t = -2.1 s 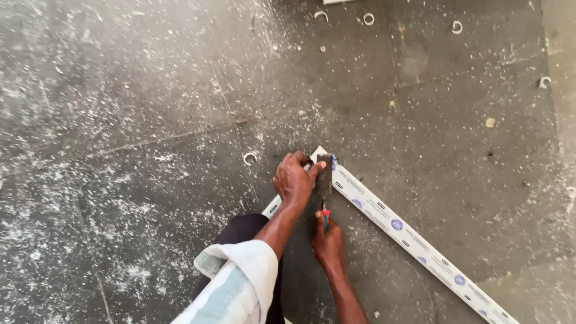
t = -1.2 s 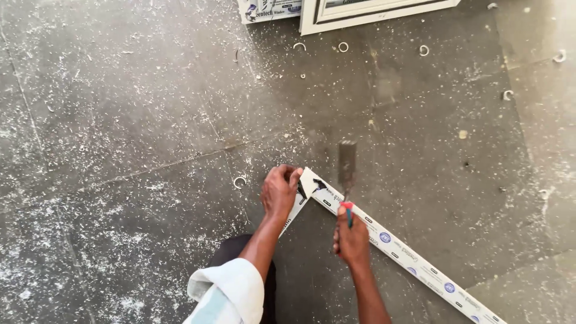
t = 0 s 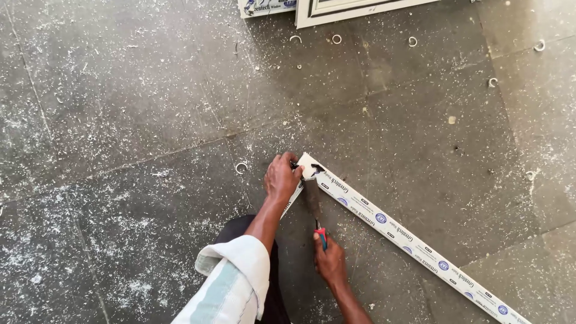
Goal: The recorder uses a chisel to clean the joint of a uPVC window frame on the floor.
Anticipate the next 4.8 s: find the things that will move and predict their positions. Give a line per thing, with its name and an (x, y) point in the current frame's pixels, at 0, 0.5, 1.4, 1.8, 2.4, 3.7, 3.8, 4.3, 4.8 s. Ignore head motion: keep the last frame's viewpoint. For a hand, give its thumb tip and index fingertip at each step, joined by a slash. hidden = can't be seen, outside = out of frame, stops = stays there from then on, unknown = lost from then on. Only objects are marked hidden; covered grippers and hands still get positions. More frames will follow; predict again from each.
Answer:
chisel with red and blue handle: (318, 223) (327, 225) (328, 231) (320, 226) (315, 223) (314, 213) (315, 224) stops
left hand: (302, 168)/(293, 160) (315, 172)/(323, 158) (321, 158)/(319, 158) (319, 154)/(309, 153) (304, 178)/(294, 162) (309, 190)/(290, 171) (308, 191)/(289, 170) (310, 190)/(287, 168) (308, 186)/(287, 168)

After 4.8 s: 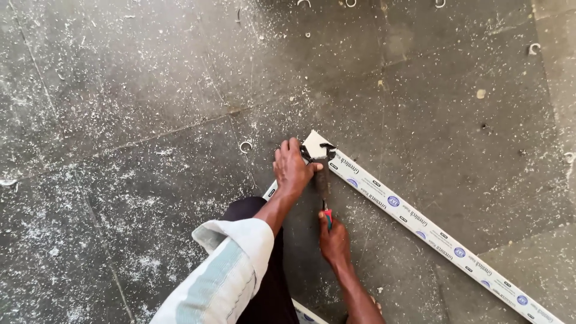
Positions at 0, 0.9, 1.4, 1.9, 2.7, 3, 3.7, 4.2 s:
chisel with red and blue handle: (325, 202) (325, 201) (322, 200) (323, 199) (338, 201) (330, 207) (326, 200) (323, 180)
left hand: (320, 165)/(298, 147) (322, 166)/(298, 147) (321, 167)/(298, 145) (321, 164)/(298, 143) (311, 153)/(299, 157) (319, 165)/(302, 152) (321, 167)/(300, 149) (315, 155)/(299, 150)
right hand: (321, 212)/(324, 229) (320, 211)/(322, 232) (317, 211)/(316, 232) (317, 208)/(318, 230) (333, 209)/(329, 229) (328, 218)/(329, 236) (322, 210)/(324, 226) (319, 192)/(320, 214)

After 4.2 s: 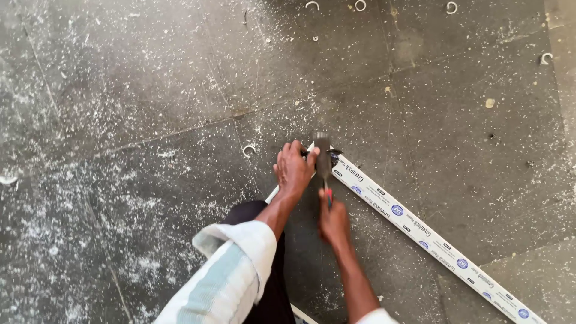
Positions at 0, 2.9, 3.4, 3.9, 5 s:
chisel with red and blue handle: (326, 183) hidden hidden outside hidden
white uPVC window frame with printed film: (381, 265) (381, 265) (399, 265) (400, 265) (386, 233)
left hand: (317, 157)/(301, 152) (352, 196)/(347, 148) (345, 184)/(350, 157) (381, 194)/(392, 160) (301, 165)/(310, 148)

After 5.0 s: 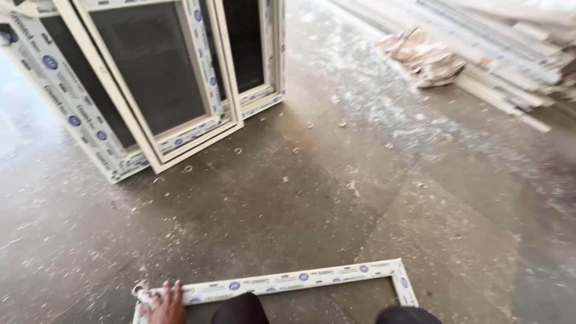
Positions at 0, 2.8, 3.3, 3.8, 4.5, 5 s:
chisel with red and blue handle: hidden (428, 213) (339, 236) (302, 237) (292, 233) (299, 230)
white uPVC window frame with printed film: (275, 310) (292, 260) stops

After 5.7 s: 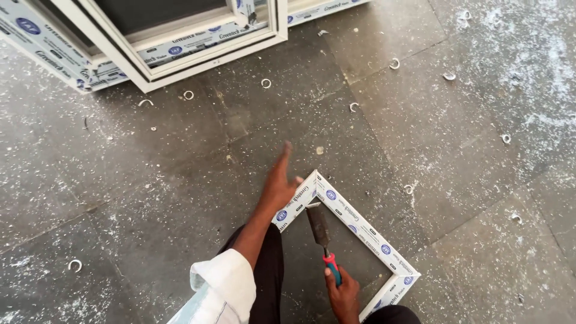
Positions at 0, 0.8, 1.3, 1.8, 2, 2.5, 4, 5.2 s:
chisel with red and blue handle: (326, 250) (325, 247) (327, 242) (312, 238) (311, 238) (313, 237) (311, 236) (309, 230)
left hand: (301, 173)/(291, 150) (316, 198)/(312, 196) (308, 199)/(285, 177) (312, 208)/(295, 184) (312, 207)/(295, 184) (312, 206)/(295, 184) (311, 205)/(291, 184) (310, 202)/(291, 186)
right hand: (327, 268)/(332, 279) (327, 263)/(326, 280) (327, 259)/(322, 275) (313, 255)/(308, 270) (313, 254)/(307, 269) (313, 252)/(308, 269) (307, 250)/(302, 268) (305, 242)/(300, 261)

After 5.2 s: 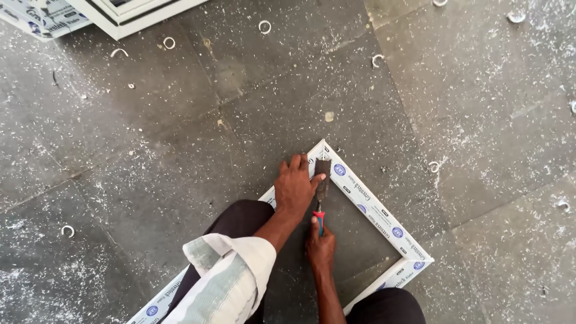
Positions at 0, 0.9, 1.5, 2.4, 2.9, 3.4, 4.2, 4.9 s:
chisel with red and blue handle: (320, 203) (320, 194) (358, 177) (344, 218) (344, 217) (342, 216) (325, 212) (320, 203)
left hand: (323, 176)/(302, 156) (324, 175)/(301, 154) (303, 146)/(294, 141) (318, 160)/(312, 161) (310, 161)/(304, 156) (333, 157)/(323, 148) (317, 146)/(311, 145) (323, 176)/(307, 158)
right hand: (315, 217)/(309, 235) (314, 208)/(307, 228) (349, 195)/(335, 210) (342, 232)/(334, 251) (341, 231)/(334, 250) (339, 232)/(332, 250) (324, 227)/(319, 244) (317, 216)/(312, 235)

